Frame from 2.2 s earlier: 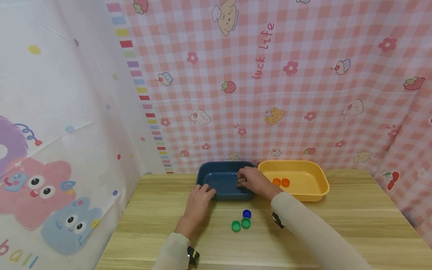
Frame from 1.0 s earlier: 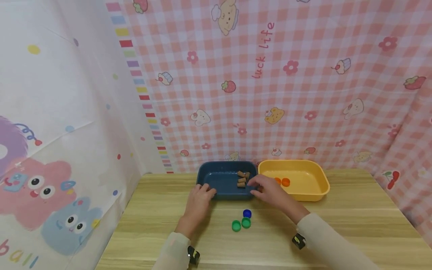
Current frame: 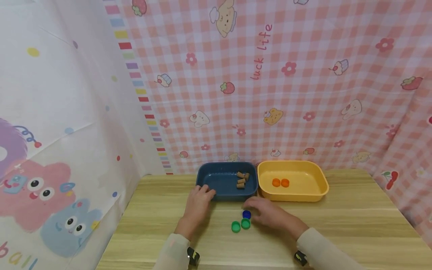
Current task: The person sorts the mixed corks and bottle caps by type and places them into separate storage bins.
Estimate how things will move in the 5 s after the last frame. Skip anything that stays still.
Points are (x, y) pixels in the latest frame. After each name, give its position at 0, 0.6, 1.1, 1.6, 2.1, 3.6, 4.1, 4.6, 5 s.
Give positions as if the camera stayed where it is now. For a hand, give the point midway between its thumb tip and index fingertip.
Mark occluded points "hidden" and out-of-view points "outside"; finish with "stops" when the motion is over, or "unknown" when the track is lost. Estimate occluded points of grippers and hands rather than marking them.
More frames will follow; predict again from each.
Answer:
blue bottle cap: (246, 215) (246, 215) (248, 214) (252, 215) (256, 213) (278, 185) (288, 178) (291, 175) (291, 175)
right hand: (244, 209) (243, 212) (244, 213) (247, 213) (250, 211) (272, 184) (281, 177) (284, 175) (284, 176)

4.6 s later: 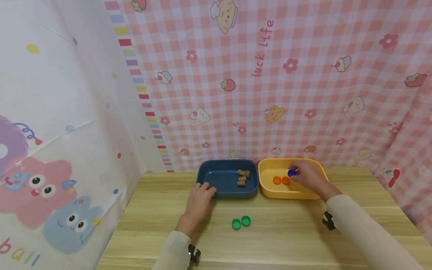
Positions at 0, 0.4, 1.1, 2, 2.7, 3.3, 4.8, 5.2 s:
right hand: (285, 173) (285, 174) (288, 174) (285, 175) (272, 186) (258, 202) (242, 216) (241, 217)

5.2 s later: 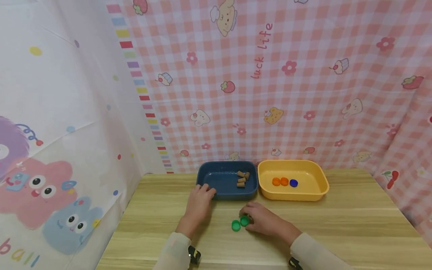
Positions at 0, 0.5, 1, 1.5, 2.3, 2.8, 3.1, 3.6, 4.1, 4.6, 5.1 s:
green bottle cap: (244, 221) (245, 220) (248, 219) (254, 215) (264, 203) (272, 191) (273, 184) (272, 177) stops
right hand: (240, 218) (239, 220) (241, 218) (247, 213) (258, 202) (265, 191) (267, 184) (265, 177) stops

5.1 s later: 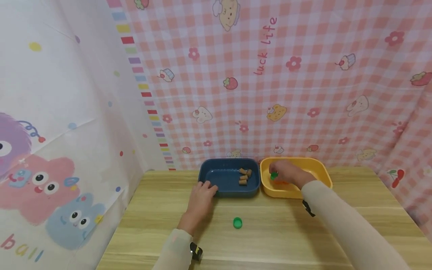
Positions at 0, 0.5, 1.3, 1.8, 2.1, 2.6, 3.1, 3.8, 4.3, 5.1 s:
green bottle cap: (274, 175) (273, 184) stops
green bottle cap: (238, 223) (238, 223) (238, 223) (238, 223) (238, 223) (238, 223) (238, 223) (238, 223) (238, 223) (249, 218)
right hand: (267, 175) (266, 174) (265, 177) (263, 181) (258, 188) (246, 200) (238, 212) (231, 220) (233, 222) (242, 215)

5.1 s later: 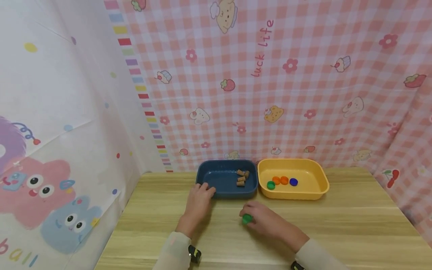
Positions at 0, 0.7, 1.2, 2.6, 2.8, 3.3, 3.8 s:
green bottle cap: (247, 219) (261, 209) (272, 197) (286, 177) (286, 178) (286, 180) (285, 188)
right hand: (240, 216) (254, 208) (265, 197) (279, 178) (279, 179) stops

